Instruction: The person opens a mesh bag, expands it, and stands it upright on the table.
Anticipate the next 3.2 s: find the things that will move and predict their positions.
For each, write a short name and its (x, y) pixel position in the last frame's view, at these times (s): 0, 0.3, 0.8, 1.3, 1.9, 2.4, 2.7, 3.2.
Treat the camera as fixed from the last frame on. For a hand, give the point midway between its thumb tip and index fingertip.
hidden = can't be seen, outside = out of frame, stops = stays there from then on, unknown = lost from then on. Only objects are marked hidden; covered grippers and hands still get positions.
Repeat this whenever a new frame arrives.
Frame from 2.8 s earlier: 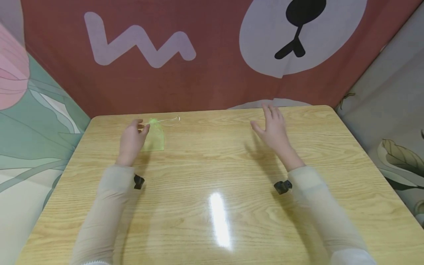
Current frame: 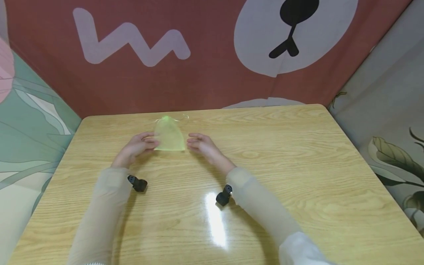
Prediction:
yellow-green mesh drawstring bag: (169, 136) (176, 138) (184, 139) (185, 142) (191, 146) (194, 148) stops
left hand: (160, 139) (167, 141) (177, 140) (176, 132) (186, 135) (189, 134) stops
right hand: (191, 139) (191, 138) (196, 138) (195, 139) (199, 129) stops

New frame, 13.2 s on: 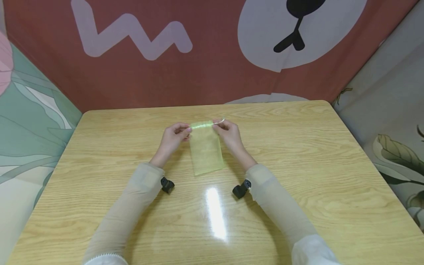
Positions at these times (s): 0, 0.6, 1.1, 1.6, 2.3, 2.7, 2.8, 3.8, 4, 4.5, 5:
yellow-green mesh drawstring bag: (205, 149) (205, 148) (203, 149) (202, 150) (201, 149) (201, 149) (201, 150) (196, 150) (194, 151) (192, 153) (199, 151)
right hand: (214, 124) (216, 124) (214, 124) (214, 126) (213, 125) (212, 125) (212, 126) (210, 128) (211, 131) (213, 133) (211, 127)

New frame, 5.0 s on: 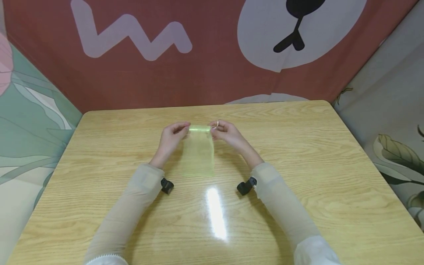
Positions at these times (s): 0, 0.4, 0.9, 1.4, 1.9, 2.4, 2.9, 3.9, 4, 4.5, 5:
right hand: (211, 128) (213, 127) (214, 127) (220, 125) (215, 123) (217, 125) (215, 124) (217, 125) (216, 125) (214, 132) (215, 132)

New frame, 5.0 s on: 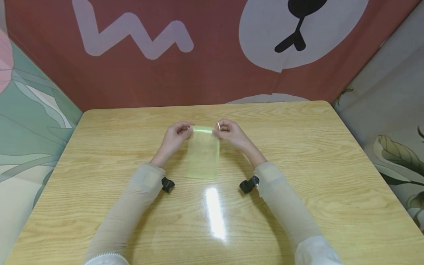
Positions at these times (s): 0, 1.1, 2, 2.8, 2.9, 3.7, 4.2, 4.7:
yellow-green mesh drawstring bag: (203, 152) (206, 155) (212, 147) (210, 150) (211, 150) (210, 141) (208, 140) (203, 132)
left hand: (195, 127) (197, 130) (196, 128) (198, 128) (197, 127) (194, 127) (199, 135) (195, 129)
right hand: (216, 131) (219, 133) (226, 114) (218, 122) (219, 122) (225, 118) (223, 117) (218, 128)

